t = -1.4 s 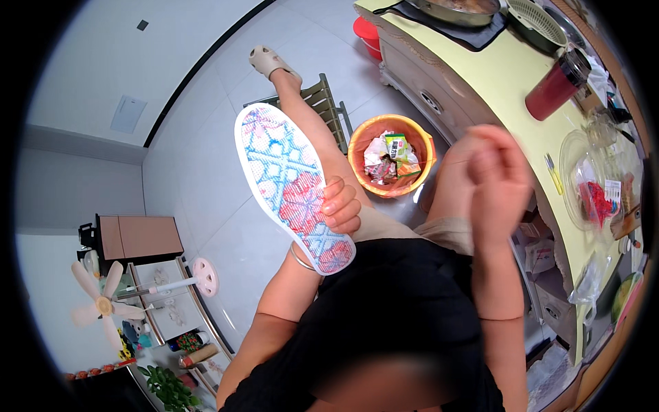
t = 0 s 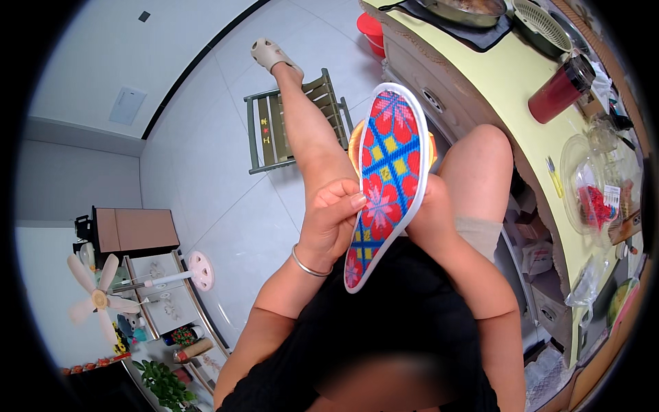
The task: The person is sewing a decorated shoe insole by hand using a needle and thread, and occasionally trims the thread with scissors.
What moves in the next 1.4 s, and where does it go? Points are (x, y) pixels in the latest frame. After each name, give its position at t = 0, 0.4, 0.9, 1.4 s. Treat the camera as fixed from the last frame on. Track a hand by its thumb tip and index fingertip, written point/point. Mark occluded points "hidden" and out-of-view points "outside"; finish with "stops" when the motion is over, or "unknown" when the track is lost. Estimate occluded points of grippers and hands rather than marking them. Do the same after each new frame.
colorful embroidered shoe insole: (386, 185) (388, 185) (368, 173) (386, 178)
sewing needle with red thread: hidden (366, 191) (589, 163) (384, 187)
left hand: (357, 192)/(362, 191) (363, 193)/(360, 190) (342, 179)/(338, 180) (361, 188)/(357, 186)
right hand: (385, 186)/(385, 175) (388, 188)/(385, 185) (618, 181)/(617, 169) (395, 193)/(395, 186)

